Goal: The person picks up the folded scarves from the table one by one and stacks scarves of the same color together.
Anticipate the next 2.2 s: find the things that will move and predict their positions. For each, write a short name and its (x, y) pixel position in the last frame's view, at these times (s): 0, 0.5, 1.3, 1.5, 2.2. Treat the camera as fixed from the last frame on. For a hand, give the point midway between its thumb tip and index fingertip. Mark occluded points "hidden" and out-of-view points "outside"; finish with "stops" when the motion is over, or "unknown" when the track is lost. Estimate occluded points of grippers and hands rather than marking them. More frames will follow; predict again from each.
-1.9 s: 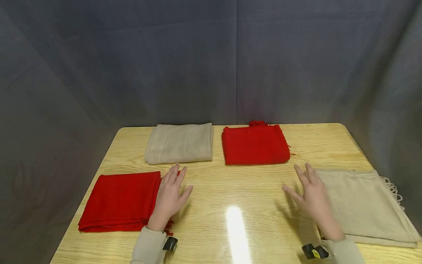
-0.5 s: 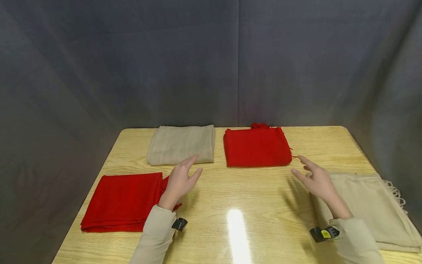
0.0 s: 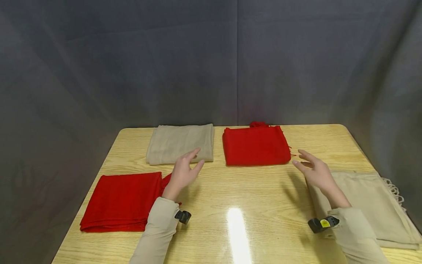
left hand: (204, 153) (207, 149) (217, 143) (218, 142) (224, 137)
right hand: (292, 154) (293, 151) (289, 146) (288, 145) (286, 141)

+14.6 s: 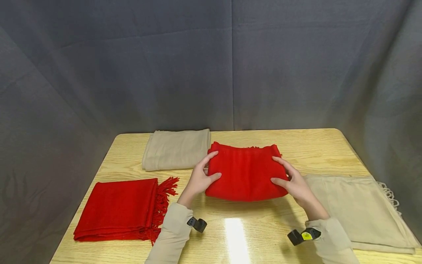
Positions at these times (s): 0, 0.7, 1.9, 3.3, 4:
folded red fringed scarf: (246, 174) (246, 176) (245, 182) (241, 190) (240, 196)
left hand: (220, 161) (219, 163) (217, 169) (213, 177) (212, 182)
right hand: (269, 165) (269, 168) (269, 174) (266, 182) (266, 187)

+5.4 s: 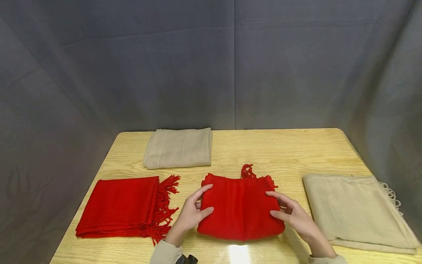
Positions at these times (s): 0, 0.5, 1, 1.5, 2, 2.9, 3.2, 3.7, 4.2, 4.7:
left hand: (214, 193) (215, 196) (213, 197) (205, 200) (196, 202) (167, 198) (157, 197) (143, 192) (135, 190) (126, 189)
right hand: (265, 198) (265, 203) (266, 205) (269, 205) (282, 200) (257, 194) (242, 194) (219, 194) (205, 194) (193, 192)

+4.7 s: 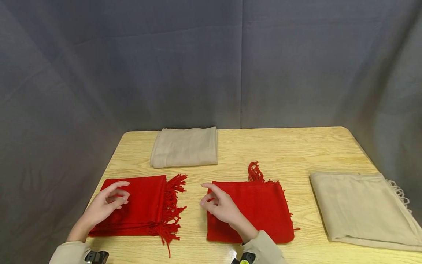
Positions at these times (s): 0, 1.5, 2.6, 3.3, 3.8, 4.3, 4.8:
left hand: (135, 187) (117, 186) (113, 189) (115, 193) (116, 193) (118, 194) (118, 195)
right hand: (202, 191) (177, 192) (167, 192) stops

